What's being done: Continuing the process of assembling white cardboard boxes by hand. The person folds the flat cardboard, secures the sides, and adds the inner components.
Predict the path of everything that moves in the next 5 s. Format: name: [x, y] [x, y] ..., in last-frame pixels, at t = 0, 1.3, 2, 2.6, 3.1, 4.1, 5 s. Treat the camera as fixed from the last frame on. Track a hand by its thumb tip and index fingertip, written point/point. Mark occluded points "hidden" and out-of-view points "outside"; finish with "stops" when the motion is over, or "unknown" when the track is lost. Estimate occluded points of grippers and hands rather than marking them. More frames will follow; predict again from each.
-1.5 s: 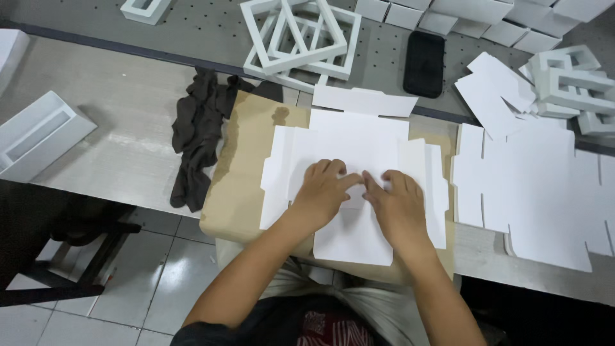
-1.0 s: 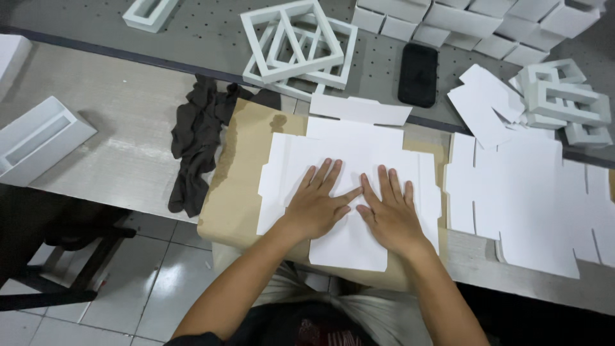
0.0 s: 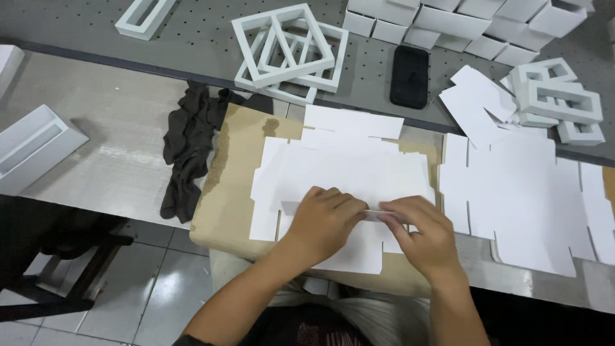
white cardboard box blank: [352, 173] [355, 169] [349, 170] [349, 169] [349, 168] [322, 213] [321, 211]
left hand: [362, 214]/[364, 210] [359, 224]/[356, 225] [327, 231]/[339, 208] [334, 237]/[340, 216] [326, 232]/[333, 221] [354, 252]/[364, 228] [362, 272]/[363, 222]
right hand: [380, 217]/[380, 207] [376, 222]/[370, 211] [354, 235]/[356, 226] [365, 240]/[350, 224] [353, 243]/[351, 227] [389, 192]/[395, 181] [400, 253]/[377, 240]

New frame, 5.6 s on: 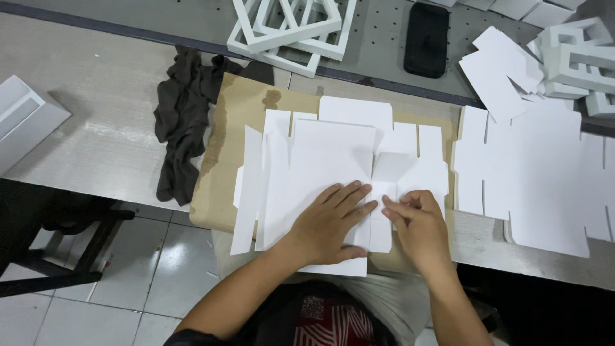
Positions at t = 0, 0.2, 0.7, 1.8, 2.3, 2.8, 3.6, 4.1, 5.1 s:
white cardboard box blank: [327, 190] [328, 191] [330, 195] [333, 193] [334, 192] [334, 194] [387, 280] [302, 160] [304, 168]
left hand: [370, 255]/[374, 203] [369, 255]/[375, 204] [249, 209]/[253, 205] [276, 201]/[263, 209] [275, 200]/[280, 185] [283, 203]/[279, 186] [359, 189]/[363, 213] [241, 78]/[243, 62] [325, 213]/[335, 188]
right hand: [386, 209]/[387, 207] [385, 210]/[385, 210] [391, 213]/[418, 183] [394, 212]/[422, 184] [394, 212]/[421, 184] [393, 212]/[420, 184] [501, 342]/[474, 254] [408, 253]/[417, 229] [311, 265]/[319, 233]

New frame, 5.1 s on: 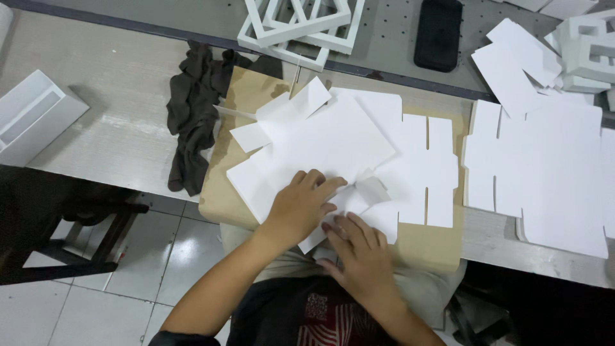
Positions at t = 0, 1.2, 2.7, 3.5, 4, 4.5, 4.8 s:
white cardboard box blank: [312, 161] [337, 157] [337, 160] [339, 172] [341, 177] [343, 180] [343, 184]
left hand: [332, 207]/[343, 183] [343, 230]/[368, 183] [353, 226]/[376, 188] [275, 151]/[271, 141] [296, 164]/[286, 140] [303, 153]/[313, 133] [309, 138]/[316, 137]
right hand: [317, 258]/[326, 227] [388, 211]/[378, 199] [381, 194]/[386, 191] [419, 181]/[415, 167] [403, 178]/[416, 162] [401, 156]/[395, 136] [383, 154]/[376, 153]

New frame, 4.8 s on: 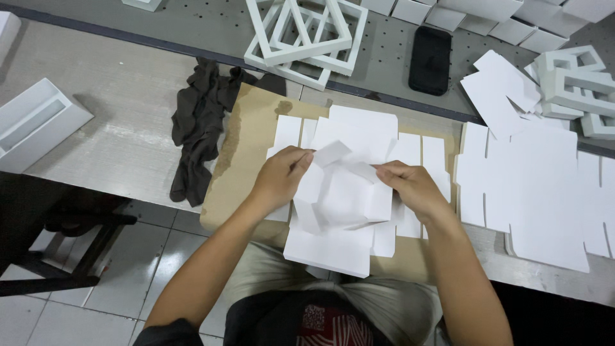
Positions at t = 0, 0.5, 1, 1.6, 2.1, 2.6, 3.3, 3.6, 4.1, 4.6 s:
white cardboard box blank: [340, 197] [340, 199] [339, 198] [340, 200] [338, 201] [337, 204] [341, 208] [340, 210] [338, 213] [339, 215]
left hand: [310, 152]/[315, 152] [323, 156]/[323, 159] [318, 155]/[321, 145] [319, 159]/[321, 155] [319, 164]/[320, 158] [317, 167]/[317, 165] [317, 166]/[315, 160] [322, 171]/[320, 165] [311, 171]/[321, 164] [313, 179]/[319, 172]
right hand: [379, 169]/[372, 169] [372, 174]/[371, 170] [371, 173]/[374, 168] [373, 175]/[374, 169] [366, 181]/[366, 176] [368, 183]/[369, 177] [372, 178]/[382, 175] [368, 181]/[375, 171] [371, 181]/[374, 184] [370, 191]/[372, 189]

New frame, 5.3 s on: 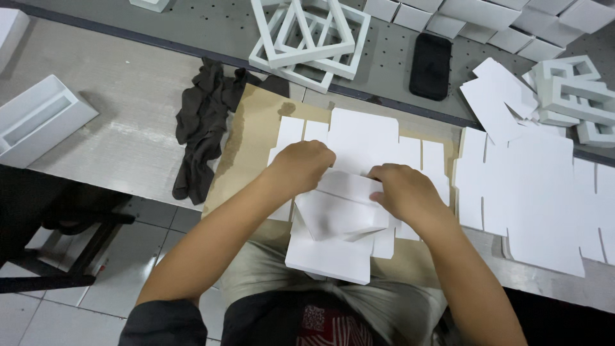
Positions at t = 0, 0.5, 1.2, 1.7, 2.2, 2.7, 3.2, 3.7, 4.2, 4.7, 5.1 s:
white cardboard box blank: [340, 216] [343, 216] [342, 219] [343, 212] [344, 214] [340, 225] [339, 232] [338, 232] [347, 210] [349, 217] [346, 213]
left hand: [313, 176]/[321, 168] [307, 172]/[313, 176] [314, 170]/[320, 177] [328, 182]/[337, 175] [319, 189]/[327, 178] [312, 186]/[317, 181] [318, 187]/[319, 187] [315, 187]/[324, 180] [296, 188]/[301, 182] [325, 179]/[328, 167] [325, 174]/[325, 168]
right hand: [377, 196]/[371, 178] [384, 192]/[373, 178] [380, 191]/[372, 182] [368, 203]/[385, 154] [366, 207]/[373, 155] [372, 204]/[379, 155] [371, 201]/[374, 147] [377, 188]/[365, 170] [389, 175]/[385, 159] [376, 188]/[361, 168] [385, 180]/[372, 161]

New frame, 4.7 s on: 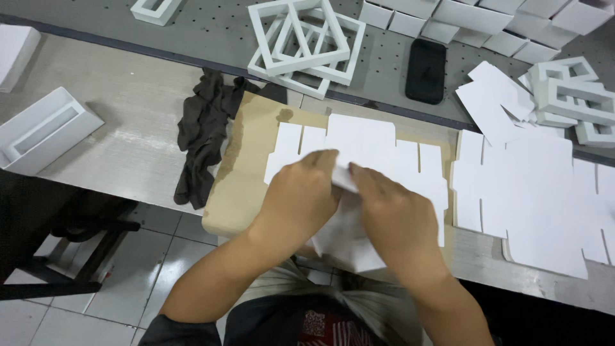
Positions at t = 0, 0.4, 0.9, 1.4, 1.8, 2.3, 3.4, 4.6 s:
white cardboard box blank: [346, 219] [342, 215] [342, 215] [342, 216] [339, 221] [336, 223] [329, 232] [354, 172]
left hand: [322, 181]/[325, 170] [321, 177]/[322, 171] [315, 183]/[319, 176] [309, 187]/[316, 182] [322, 181]/[326, 173] [323, 175]/[325, 176] [319, 177]/[334, 171] [312, 170]/[301, 145]
right hand: [371, 189]/[357, 171] [380, 182]/[367, 163] [377, 183]/[367, 165] [380, 186]/[367, 166] [376, 188]/[365, 168] [374, 192]/[363, 174] [363, 199]/[353, 181] [381, 184]/[378, 180]

